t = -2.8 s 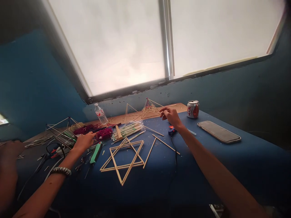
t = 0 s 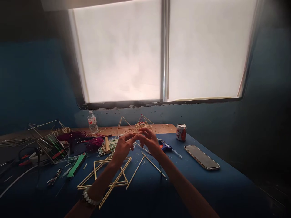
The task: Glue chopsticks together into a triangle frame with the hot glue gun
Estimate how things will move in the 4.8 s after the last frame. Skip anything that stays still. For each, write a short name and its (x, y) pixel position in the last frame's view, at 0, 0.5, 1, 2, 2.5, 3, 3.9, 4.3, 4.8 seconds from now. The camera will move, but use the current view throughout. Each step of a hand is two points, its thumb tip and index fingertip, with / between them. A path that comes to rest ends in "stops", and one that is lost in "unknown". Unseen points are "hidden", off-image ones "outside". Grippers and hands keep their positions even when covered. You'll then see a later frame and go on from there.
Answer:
short pale stick piece: (135, 135) (113, 145) (82, 162) (86, 163) (87, 164) (88, 164) (92, 165) stops
left hand: (139, 135)/(140, 137) (112, 147)/(118, 147) (80, 164)/(85, 164) unknown
right hand: (139, 137)/(138, 132) (152, 129)/(157, 123) (163, 124)/(170, 117) (159, 125)/(171, 116) (161, 125)/(168, 115) (160, 127)/(164, 118) (156, 132)/(153, 130) (161, 130)/(158, 128) (157, 131)/(154, 130)

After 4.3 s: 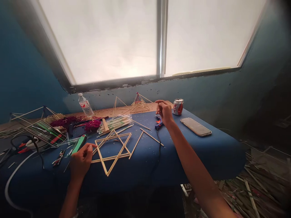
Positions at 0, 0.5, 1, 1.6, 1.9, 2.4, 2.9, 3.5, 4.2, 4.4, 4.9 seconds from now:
short pale stick piece: (93, 145) (93, 145) (94, 145) (94, 145) (94, 145) (92, 145) (83, 149) (78, 168) (79, 167) (80, 168) (84, 168)
left hand: (91, 146)/(95, 148) (92, 146)/(95, 148) (93, 145)/(96, 148) (93, 145)/(96, 148) (93, 145)/(95, 148) (92, 146)/(95, 148) (79, 153)/(86, 152) (82, 171)/(83, 167) (84, 170)/(84, 167) (85, 171)/(85, 168) (87, 170)/(87, 170)
right hand: (159, 105)/(156, 103) (155, 106)/(152, 105) (141, 119)/(140, 121) (141, 121)/(141, 122) stops

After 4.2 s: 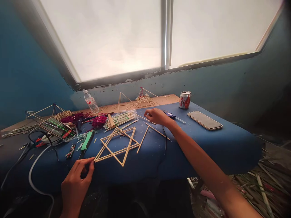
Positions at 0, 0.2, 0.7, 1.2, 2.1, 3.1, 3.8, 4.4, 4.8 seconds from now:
six-pointed chopstick star frame: (118, 145) (119, 145) (121, 144) (120, 144) (121, 142) (133, 103) (137, 102) (135, 105) (135, 106)
short pale stick piece: (89, 160) (90, 161) (93, 161) (82, 157) (122, 136) stops
left hand: (93, 163)/(93, 160) (94, 163)/(94, 161) (96, 163)/(96, 163) (83, 159)/(86, 156) (121, 150)/(124, 142) (117, 115)/(107, 106) (126, 104)/(126, 104) (125, 106)/(126, 108) (120, 104)/(124, 107)
right hand: (146, 116)/(145, 118) (146, 116)/(145, 117) (146, 116)/(145, 117) (146, 115)/(144, 116) (151, 100)/(151, 113) (143, 93)/(141, 98) (147, 93)/(145, 99) (143, 101)/(144, 106) (144, 101)/(145, 107)

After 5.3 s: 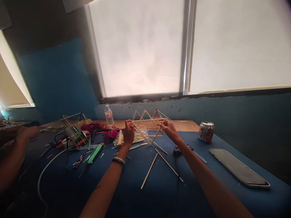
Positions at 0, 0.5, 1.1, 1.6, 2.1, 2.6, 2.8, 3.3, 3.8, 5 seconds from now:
left hand: (132, 123)/(132, 122) (130, 123)/(132, 122) (130, 124)/(132, 125) (132, 124)/(133, 121) (140, 126)/(134, 118) (135, 124)/(135, 117) (137, 125)/(136, 118) (136, 126)/(138, 121) (141, 129)/(140, 122) (136, 125)/(134, 122)
right hand: (158, 123)/(158, 123) (166, 117)/(162, 119) (167, 120)/(165, 122) (167, 118)/(162, 119) (162, 119)/(161, 120) (164, 118)/(162, 120) (165, 120)/(163, 122) (167, 118)/(167, 121) (167, 117)/(166, 119) (164, 119)/(162, 119)

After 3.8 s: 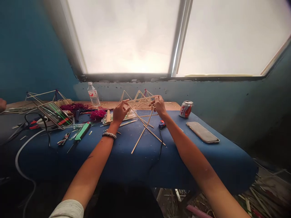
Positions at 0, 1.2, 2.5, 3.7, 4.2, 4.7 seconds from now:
six-pointed chopstick star frame: (141, 107) (136, 107) (135, 99) (128, 103) (129, 105) (129, 108)
left hand: (130, 107)/(129, 101) (125, 103)/(123, 101) (121, 101)/(127, 105) (126, 105)/(126, 107) (128, 108)/(129, 108) (129, 109)/(130, 108)
right hand: (155, 96)/(154, 98) (153, 96)/(151, 97) (138, 105)/(140, 109) (134, 115)/(137, 114) (132, 115)/(136, 118) (133, 117)/(135, 119)

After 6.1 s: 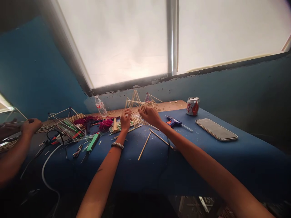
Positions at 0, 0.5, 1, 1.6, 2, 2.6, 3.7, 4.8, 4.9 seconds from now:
left hand: (130, 111)/(131, 111) (125, 112)/(125, 109) unknown
right hand: (139, 110)/(143, 115) (145, 102)/(146, 103) (149, 102)/(147, 104) (151, 104)/(150, 105) (150, 102)/(147, 104) (147, 101)/(146, 102) (139, 114)/(140, 109) stops

